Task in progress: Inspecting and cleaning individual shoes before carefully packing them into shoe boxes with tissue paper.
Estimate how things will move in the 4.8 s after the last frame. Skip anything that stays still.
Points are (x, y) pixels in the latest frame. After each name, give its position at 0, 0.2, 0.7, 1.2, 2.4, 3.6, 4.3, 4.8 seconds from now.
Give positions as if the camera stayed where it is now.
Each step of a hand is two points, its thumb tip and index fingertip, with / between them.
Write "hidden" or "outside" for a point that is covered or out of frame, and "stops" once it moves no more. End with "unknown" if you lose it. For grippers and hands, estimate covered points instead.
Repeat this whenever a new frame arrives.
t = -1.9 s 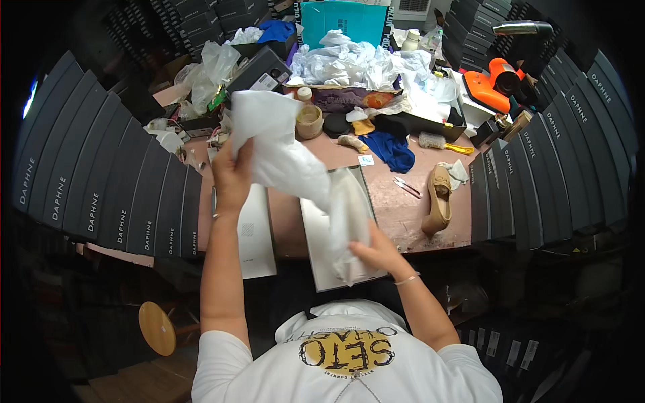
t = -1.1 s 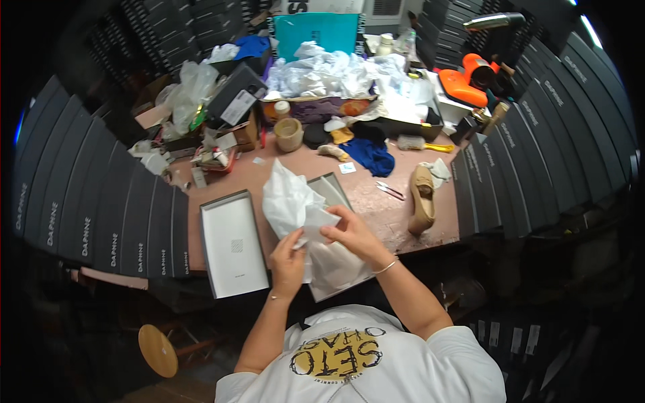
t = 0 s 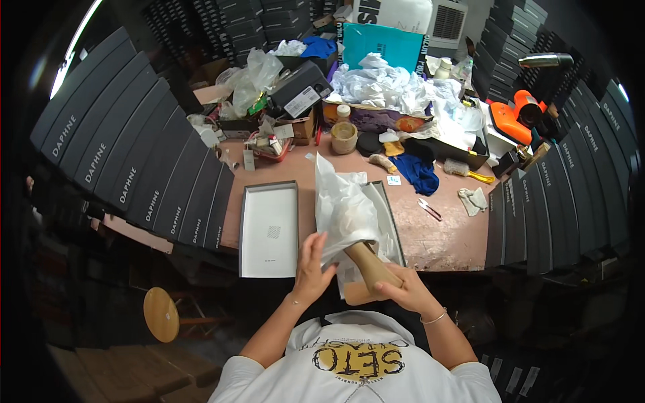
gray shoe box base: (377, 230) (377, 230) (377, 230) (377, 230) (377, 230) (377, 230) (360, 233) (424, 222)
gray shoe box lid: (269, 230) (269, 230) (269, 230) (269, 230) (269, 230) (270, 228) (358, 229) (382, 196)
tan heeled loafer: (369, 260) (366, 257) (385, 242) (380, 236) (446, 255) (350, 232) hidden hidden
white tissue shoe bag: (343, 207) (339, 202) (333, 197) (378, 225) (443, 260) (347, 229) hidden hidden
left hand: (328, 255)/(328, 238) (339, 235)/(344, 223) (363, 217)/(364, 209) (407, 304)/(419, 294) (381, 225)/(386, 212) (308, 243)/(293, 234) (336, 254)/(325, 240) (338, 221)/(361, 214)
right hand: (377, 286)/(375, 268) (376, 281)/(372, 265) (423, 242)/(395, 238) (373, 246)/(374, 221) (459, 251)/(445, 239) (357, 222)/(357, 204) (381, 230)/(392, 225) (412, 271)/(429, 207)

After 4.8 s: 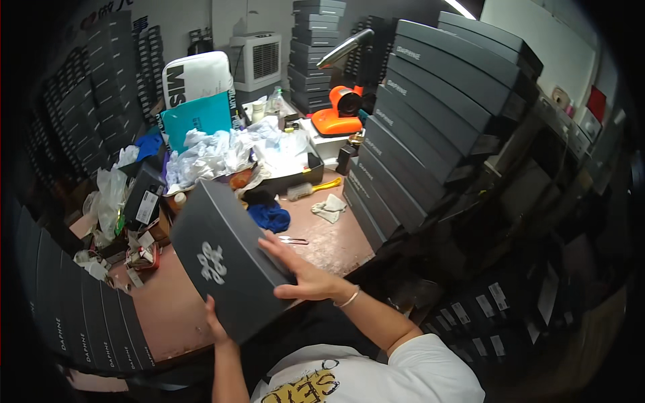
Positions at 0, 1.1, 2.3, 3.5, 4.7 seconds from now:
gray shoe box base: (242, 266) (469, 13) hidden hidden hidden
gray shoe box lid: (222, 260) outside hidden hidden hidden
gray shoe box base: hidden hidden (160, 328) (219, 323) (268, 317)
gray shoe box lid: hidden hidden (142, 291) (201, 297) (237, 268)
left hand: (211, 295)/(228, 280) (179, 296)/(189, 279) (138, 340)/(143, 309) (177, 315)/(197, 301) (204, 309)/(195, 301)
right hand: (277, 304)/(264, 247) (497, 32)/(520, 6) (233, 317)/(219, 314) (269, 319)/(258, 309) (264, 256)/(259, 262)

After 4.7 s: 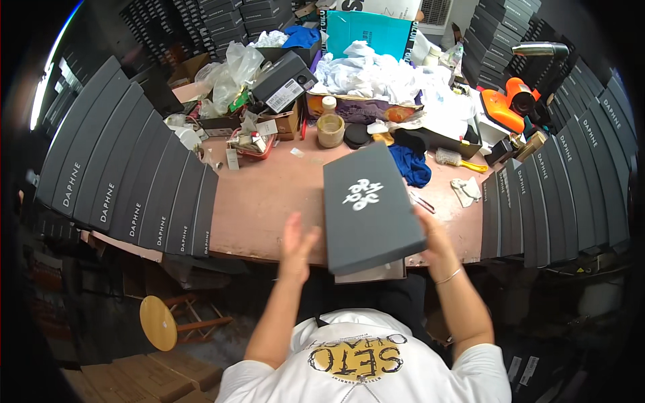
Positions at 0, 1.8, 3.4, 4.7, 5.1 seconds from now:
gray shoe box base: (370, 270) (365, 224) stops
gray shoe box lid: (371, 207) (266, 244) stops
cream loafer with bow: hidden (354, 224) (307, 224) (327, 271) (306, 268)
white tissue shoe bag: hidden (353, 224) (310, 225) (299, 196) (299, 196)
crumpled paper stuffing wad: hidden hidden hidden (324, 270) (336, 260)
left hand: (305, 229)/(296, 213) (320, 232)/(321, 215) (296, 253)/(307, 238) (298, 245)/(327, 238) (268, 249)/(298, 240)
right hand: (405, 210)/(391, 210) (370, 276)/(378, 268) (342, 304)/(341, 297) (345, 288)/(339, 274) (347, 261)/(345, 250)

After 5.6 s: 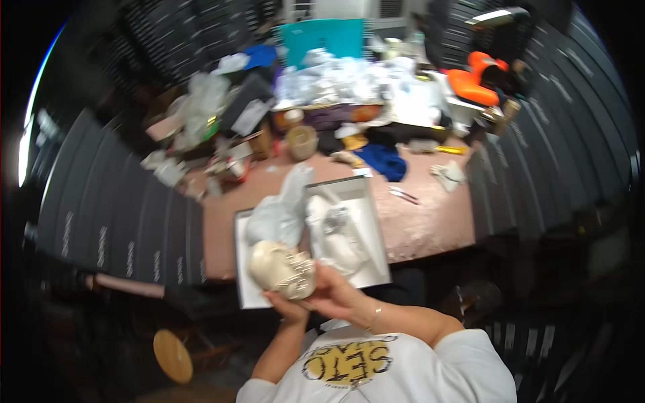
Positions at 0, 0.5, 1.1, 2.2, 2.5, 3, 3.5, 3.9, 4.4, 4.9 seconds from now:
cream loafer with bow: (285, 271) (325, 278) (350, 307) (358, 315) (344, 298) (343, 296) (337, 312) (358, 333) (298, 300) (317, 294)
crumpled paper stuffing wad: (337, 219) (337, 219) (337, 219) (337, 219) (337, 219) (337, 219) (337, 219) (337, 219) (337, 219) (347, 227)
left hand: (258, 299)/(271, 253) (316, 277)/(308, 247) (335, 347)/(338, 326) (337, 390)/(319, 381) (327, 302)/(334, 270) (316, 309)/(336, 268) (319, 347)/(328, 299) outside/(347, 378) (253, 297)/(275, 271) (284, 291)/(303, 277)
right hand: (313, 266)/(287, 265) (364, 295)/(324, 270) (356, 323)/(309, 314) (354, 375)/(305, 359) (372, 273)/(333, 283) (364, 328)/(345, 308) (360, 342)/(317, 297) (385, 382)/(343, 379) (326, 319)/(306, 305) (344, 241)/(345, 221)

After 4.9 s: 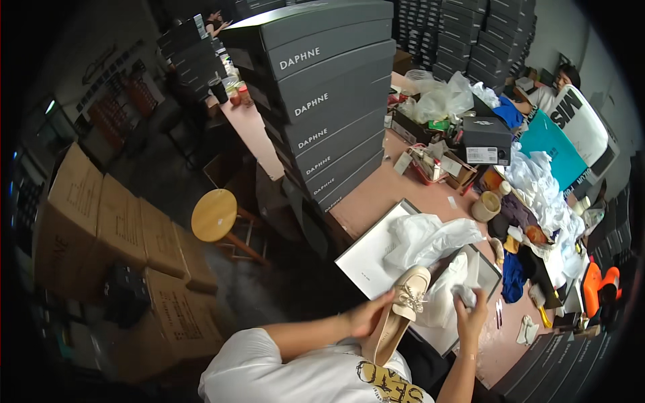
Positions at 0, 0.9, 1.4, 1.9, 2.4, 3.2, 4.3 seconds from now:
cream loafer with bow: (399, 312) (399, 318) (417, 234) (429, 206) stops
cream loafer with bow: (445, 292) (445, 292) (448, 284) (447, 281) (416, 262) (414, 275) (446, 295)
white tissue shoe bag: (445, 290) (445, 290) (449, 282) (454, 278) (433, 263) (416, 282) (461, 292)
crumpled paper stuffing wad: (466, 296) (411, 323) hidden hidden hidden hidden hidden
left hand: (395, 289)/(410, 294) (401, 319)/(406, 302) (419, 245)/(411, 213) (438, 315)/(432, 272) (420, 256)/(423, 248) (390, 228)/(418, 230) (441, 263)/(457, 276)
right hand: (456, 302)/(469, 291) (408, 324)/(441, 297) (428, 301)/(456, 286) (459, 295)/(450, 289) (429, 296)/(436, 288) (426, 320)/(445, 293) (446, 343)/(450, 334)

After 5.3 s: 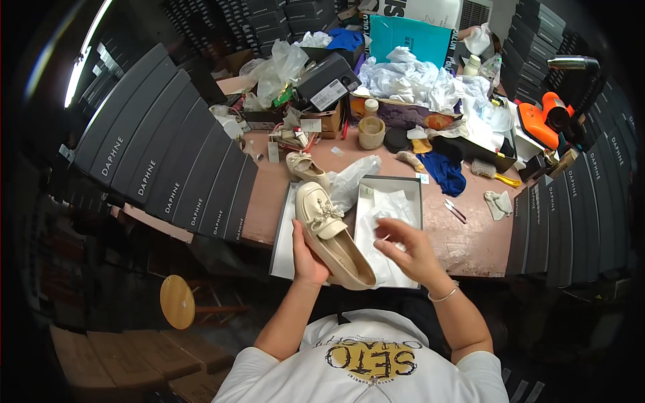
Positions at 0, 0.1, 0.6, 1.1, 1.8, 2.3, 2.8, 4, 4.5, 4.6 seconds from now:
cream loafer with bow: (333, 236) (333, 230) (346, 262) (373, 301) (358, 303) (329, 268) (352, 282) (327, 264) (308, 265) (309, 266)
crumpled paper stuffing wad: (384, 228) (388, 206) (388, 206) (388, 206) (388, 206) (383, 200) (353, 282) hidden hidden hidden
left hand: (293, 222)/(320, 209) (292, 229)/(321, 211) (303, 272)/(346, 241) (364, 330)/(373, 309) (327, 334)/(345, 270) (297, 243)/(338, 243) (326, 262)/(354, 260) (316, 257)/(334, 256) (311, 254)/(341, 251) (308, 256)/(339, 253)
right hand: (380, 244)/(376, 227) (367, 250)/(353, 242) (391, 255)/(334, 241) (385, 306)/(336, 282) (405, 270)/(340, 276) (391, 219)/(391, 202) (376, 292)/(371, 278) (360, 282)/(357, 227) (341, 319)/(334, 288) (341, 306)/(333, 284)

